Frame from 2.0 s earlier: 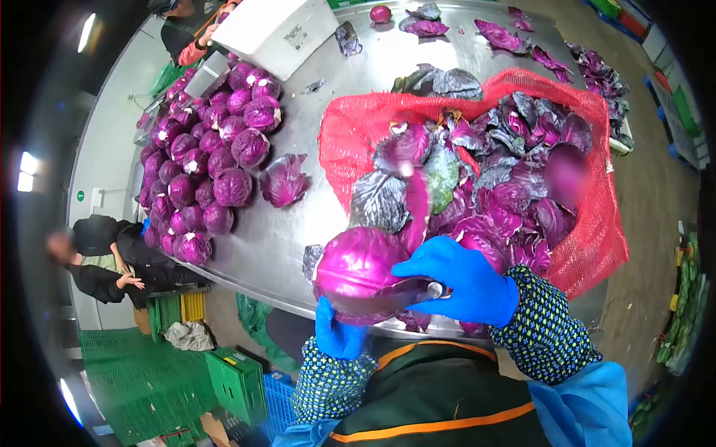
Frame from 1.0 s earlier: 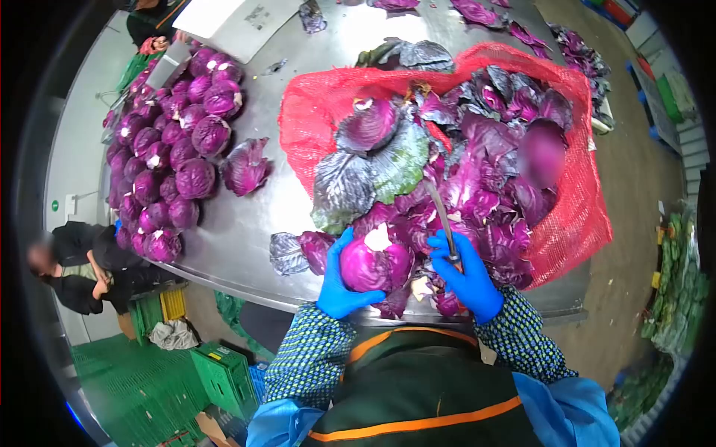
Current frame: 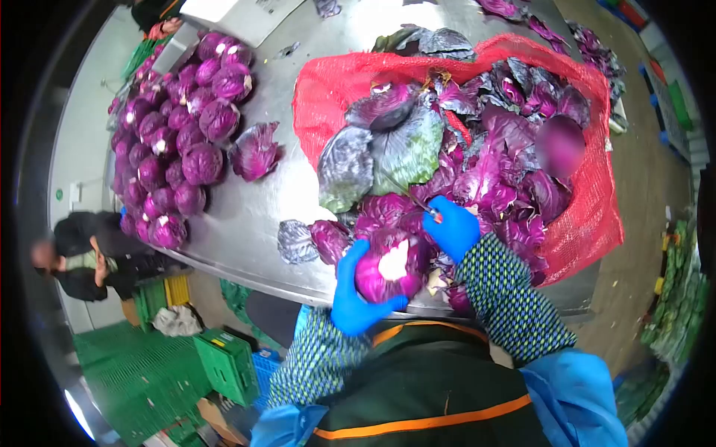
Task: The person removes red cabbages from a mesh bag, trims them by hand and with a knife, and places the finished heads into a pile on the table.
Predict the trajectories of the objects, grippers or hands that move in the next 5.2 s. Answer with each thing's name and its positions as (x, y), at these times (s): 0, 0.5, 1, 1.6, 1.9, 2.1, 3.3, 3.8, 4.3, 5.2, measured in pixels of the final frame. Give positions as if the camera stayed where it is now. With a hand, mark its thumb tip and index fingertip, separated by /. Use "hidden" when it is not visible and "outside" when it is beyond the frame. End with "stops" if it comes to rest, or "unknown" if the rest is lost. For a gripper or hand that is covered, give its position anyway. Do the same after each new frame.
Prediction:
large red cabbage: (390, 268) (399, 288) (384, 269) (389, 272) (392, 281) (394, 282) (238, 189) (204, 150) (185, 127) (185, 127)
curved knife with red handle: (423, 207) (463, 176) (458, 235) (457, 224) (481, 196) (478, 189) (526, 166) hidden hidden hidden
left hand: (401, 300)/(362, 244) (415, 335)/(365, 261) (414, 303)/(357, 249) (416, 311)/(367, 254) (397, 341)/(351, 245) (386, 329)/(361, 231) (196, 205)/(218, 172) unknown
right hand: (421, 221)/(431, 216) (444, 208)/(446, 208) (434, 267)/(425, 240) (438, 265)/(431, 226) (456, 227)/(455, 184) (441, 227)/(446, 198) (497, 186)/(490, 183) unknown

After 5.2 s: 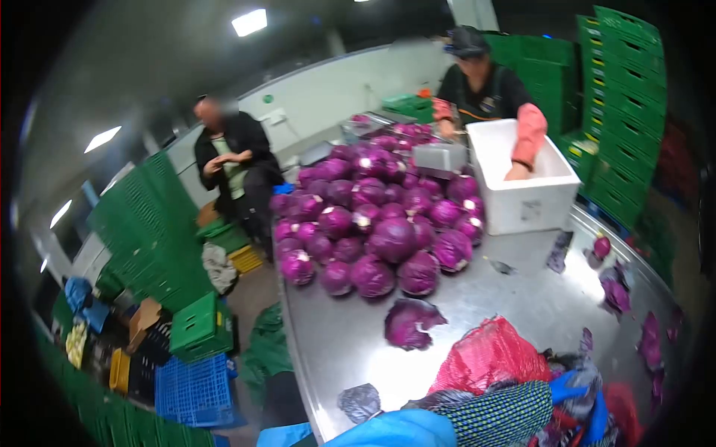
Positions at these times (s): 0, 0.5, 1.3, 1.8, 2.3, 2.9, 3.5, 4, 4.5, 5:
small red cabbage: (580, 391) (538, 425) outside outside outside outside outside outside outside outside

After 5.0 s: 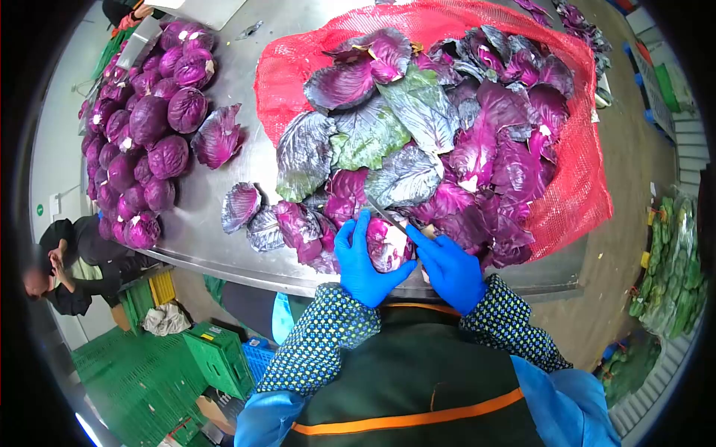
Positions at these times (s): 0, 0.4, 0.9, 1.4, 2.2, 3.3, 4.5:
small red cabbage: (388, 242) (386, 244) (390, 256) (376, 246) (371, 249) (385, 315) (375, 260)
curved knife with red handle: (401, 228) (414, 230) (429, 206) (437, 218) (438, 219) (394, 224) (398, 218)
left hand: (411, 266)/(361, 211) (406, 265)/(358, 215) (403, 279)/(369, 224) (394, 286)/(344, 226) (372, 281)/(329, 223) (381, 356)/(413, 300) (398, 285)/(340, 239)
right hand: (425, 256)/(414, 229) (428, 250)/(420, 218) (418, 224)/(426, 210) (421, 246)/(405, 205) (415, 267)/(410, 198) (381, 249)/(363, 248) (390, 242)/(397, 214)

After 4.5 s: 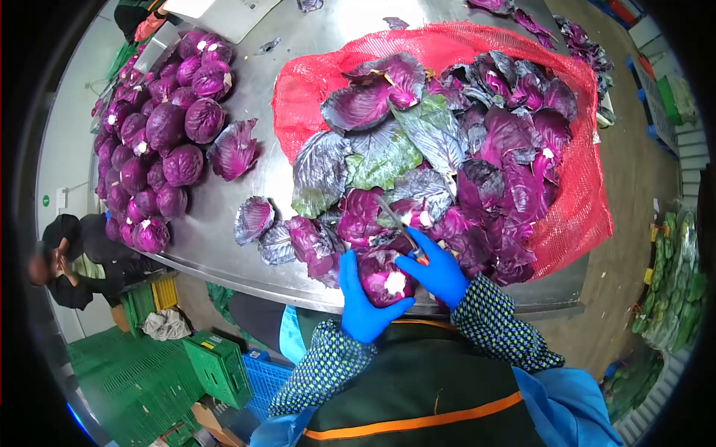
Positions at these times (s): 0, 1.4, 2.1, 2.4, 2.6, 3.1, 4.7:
small red cabbage: (385, 276) (372, 265) (402, 276) (410, 278) (412, 294) (373, 292) hidden
curved knife with red handle: (407, 237) (431, 176) (451, 254) (458, 250) (449, 242) (449, 227) (615, 196)
left hand: (406, 300)/(352, 254) (399, 302)/(330, 231) (398, 293)/(374, 249) (377, 284)/(375, 247) (340, 219)/(329, 198) (399, 345)/(338, 276) (274, 236)/(250, 204)
right hand: (399, 259)/(407, 233) (441, 217)/(439, 189) (431, 287)/(430, 236) (438, 296)/(437, 231) (444, 293)/(417, 252) (414, 295)/(432, 214) (600, 206)/(611, 198)

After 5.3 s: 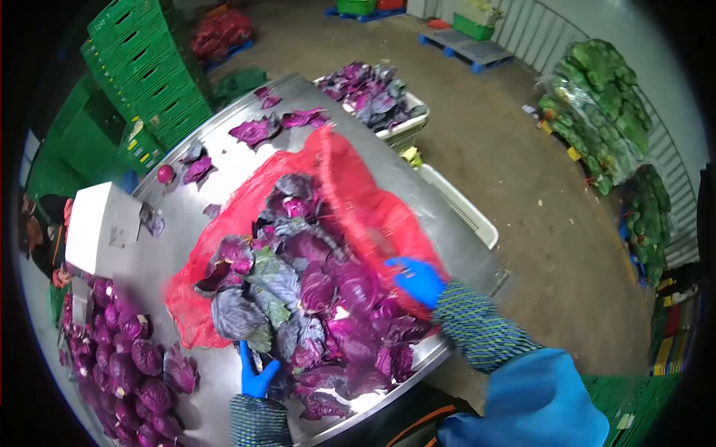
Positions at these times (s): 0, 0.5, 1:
curved knife with red handle: (389, 253) (431, 207) (502, 24)
red mesh bag: (313, 240) (310, 247) (451, 130)
heap of loose cabbage leaves: (308, 302) (330, 282) (460, 176)
left hand: (276, 364)/(241, 336) (305, 326)/(256, 301) (466, 214)/(429, 187)
right hand: (397, 278)/(389, 263) (421, 234)/(420, 233) (500, 63)/(484, 53)

